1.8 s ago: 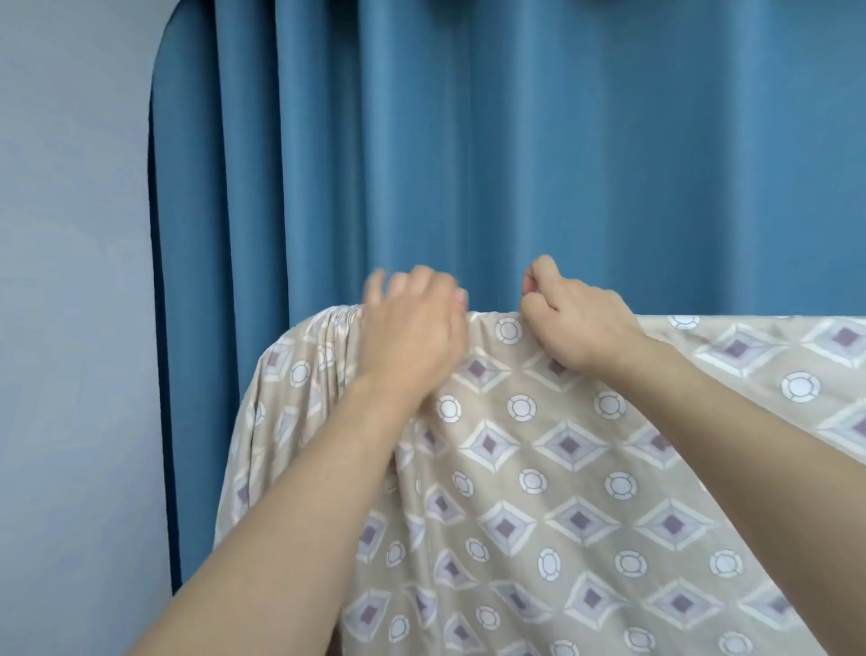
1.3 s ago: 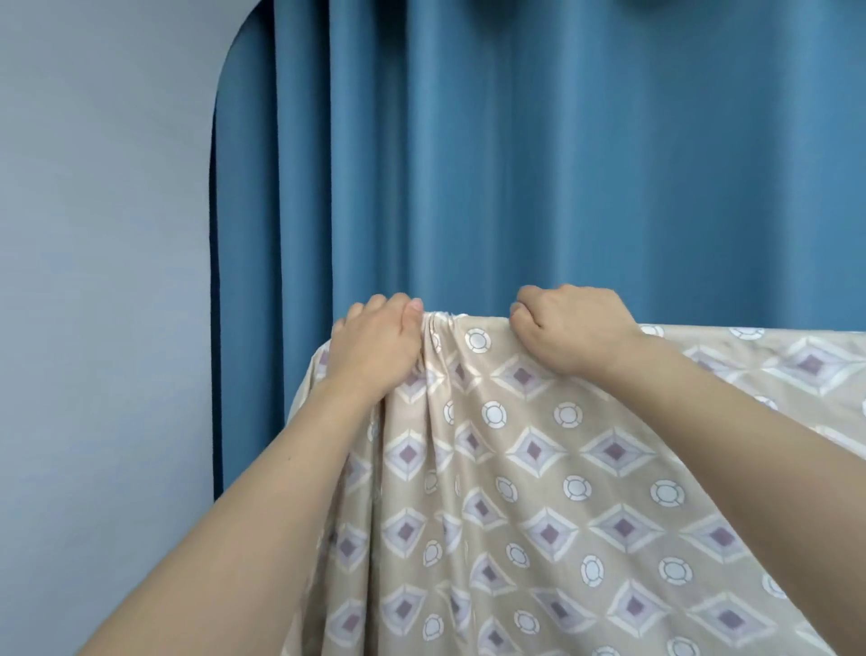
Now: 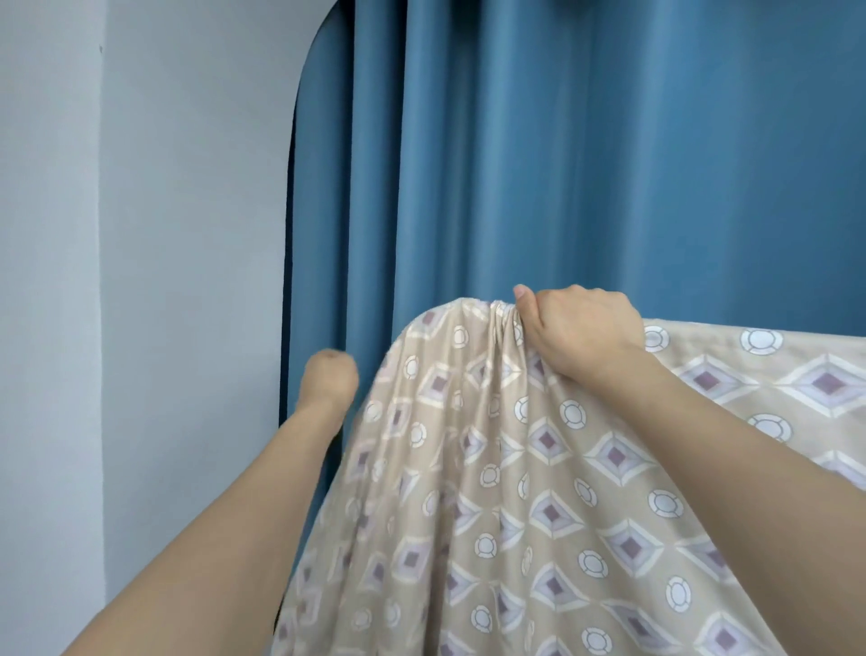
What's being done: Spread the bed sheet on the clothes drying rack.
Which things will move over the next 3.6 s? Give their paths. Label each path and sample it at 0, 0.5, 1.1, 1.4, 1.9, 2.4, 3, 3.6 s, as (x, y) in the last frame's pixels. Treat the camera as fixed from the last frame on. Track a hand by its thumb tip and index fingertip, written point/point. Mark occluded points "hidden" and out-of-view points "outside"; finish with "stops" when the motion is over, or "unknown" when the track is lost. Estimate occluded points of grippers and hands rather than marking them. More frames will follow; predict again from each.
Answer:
beige patterned bed sheet: (555, 500) (554, 503) (598, 525) (653, 547) (836, 585) outside outside outside
left hand: (351, 366)/(354, 370) (354, 370)/(362, 371) (383, 295)/(403, 347) (427, 285)/(422, 305) (859, 297)/(787, 318) outside unknown
right hand: (521, 282)/(551, 331) (511, 283)/(544, 331) (527, 331)/(585, 323) (631, 300)/(671, 336) outside outside unknown

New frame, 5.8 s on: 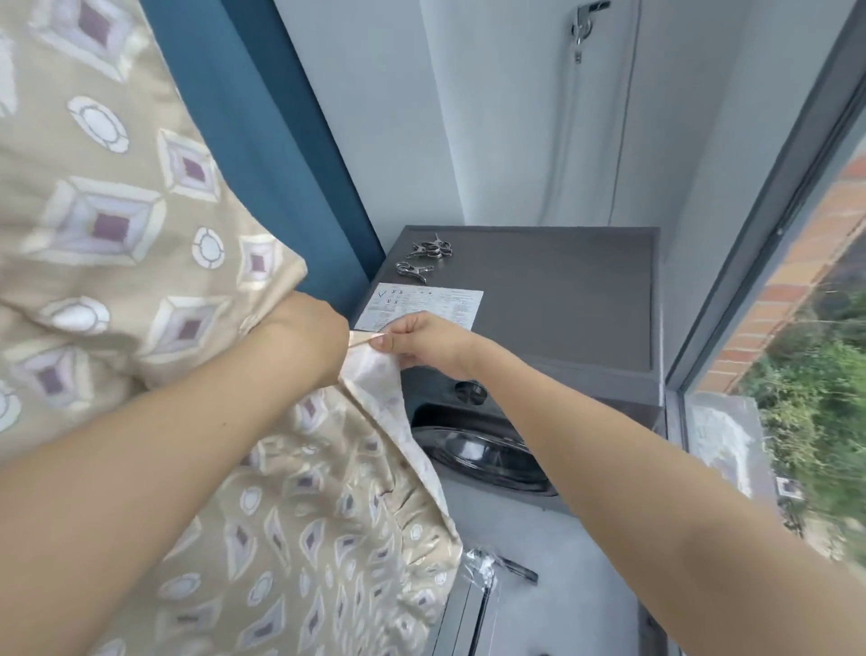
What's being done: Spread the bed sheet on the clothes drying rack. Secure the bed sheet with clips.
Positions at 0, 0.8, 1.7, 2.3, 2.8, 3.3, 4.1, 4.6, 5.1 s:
beige patterned bed sheet: (203, 365) (217, 379) (178, 525) (222, 484) (13, 376) hidden hidden hidden hidden
metal clip: (413, 271) (413, 271) (413, 271) (413, 271) (413, 271) hidden hidden (412, 264) (404, 255)
left hand: (319, 345)/(315, 350) (380, 362)/(375, 354) (278, 604)/(274, 575) (398, 422)/(395, 398) (397, 350)/(397, 326) (410, 278)/(393, 253) (428, 251)/(410, 255) (415, 273)/(408, 281) (406, 265)/(404, 270)
right hand: (371, 346)/(372, 356) (443, 436)/(436, 438) outside/(440, 652) (470, 523)/(477, 507) (464, 426)/(465, 401) (527, 323)/(529, 286) (493, 221)/(485, 210) (432, 246)/(428, 235) (447, 249)/(448, 244)

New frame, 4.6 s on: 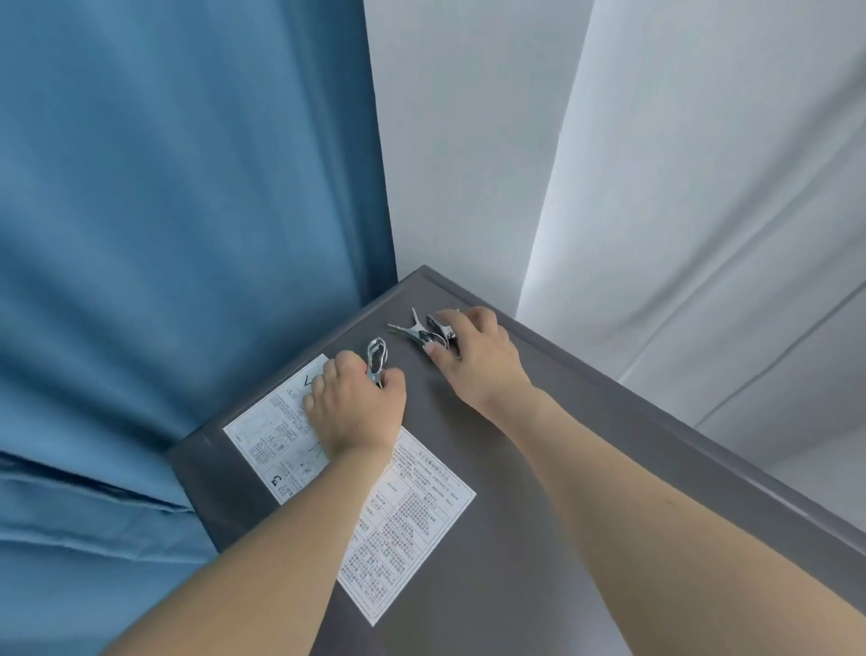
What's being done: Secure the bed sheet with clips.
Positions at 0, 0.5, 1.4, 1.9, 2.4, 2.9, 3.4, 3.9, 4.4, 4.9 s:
metal clip: (376, 363) (367, 347) hidden hidden hidden hidden hidden hidden hidden hidden
metal clip: (417, 333) (440, 350) hidden hidden hidden hidden hidden hidden hidden hidden
metal clip: (442, 331) (459, 341) hidden hidden hidden hidden hidden hidden hidden hidden
left hand: (380, 372)/(365, 377) (369, 356)/(363, 361) unknown
right hand: (432, 342)/(438, 313) (456, 356)/(464, 342) unknown

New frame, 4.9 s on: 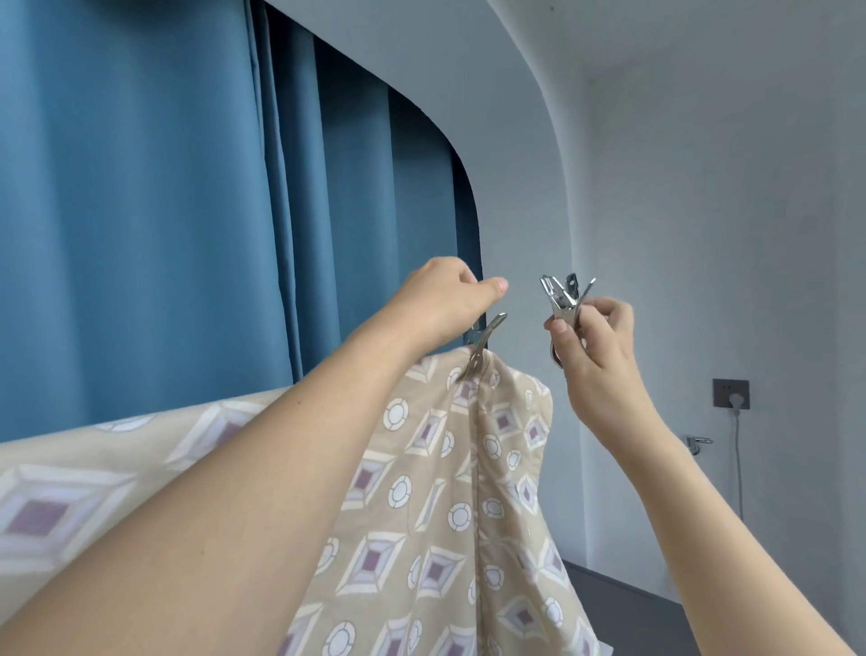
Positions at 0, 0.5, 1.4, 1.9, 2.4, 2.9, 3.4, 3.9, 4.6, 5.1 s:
metal clip: (562, 308) (486, 317) outside hidden hidden hidden hidden hidden hidden hidden
metal clip: (575, 303) (516, 289) (188, 302) outside hidden hidden hidden hidden hidden hidden
left hand: (501, 272)/(476, 298) (453, 263)/(414, 316) outside unknown
right hand: (558, 320)/(551, 341) (479, 336)/(486, 329) (178, 334)/(180, 354) outside unknown

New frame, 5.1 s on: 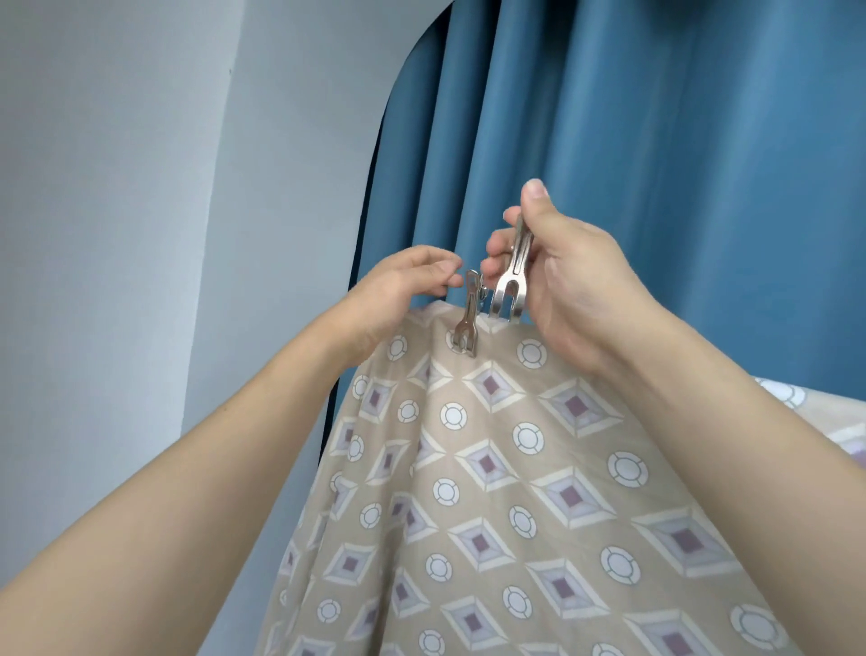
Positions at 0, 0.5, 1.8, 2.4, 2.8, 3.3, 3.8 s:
beige patterned bed sheet: (555, 507) (555, 507) (540, 536) (542, 534) (543, 523) stops
metal clip: (514, 271) (368, 309) (355, 409) (332, 393) (349, 397) (352, 411) (348, 423)
left hand: (456, 266)/(463, 271) (302, 362)/(321, 357) (356, 466)/(345, 480) (349, 468)/(340, 478) (329, 392)/(349, 397) (337, 390)/(338, 394) (338, 411)/(342, 399)
right hand: (523, 183)/(497, 226) (343, 237)/(333, 259) (314, 395)/(333, 394) (330, 400)/(356, 384) (369, 378)/(366, 371) stops

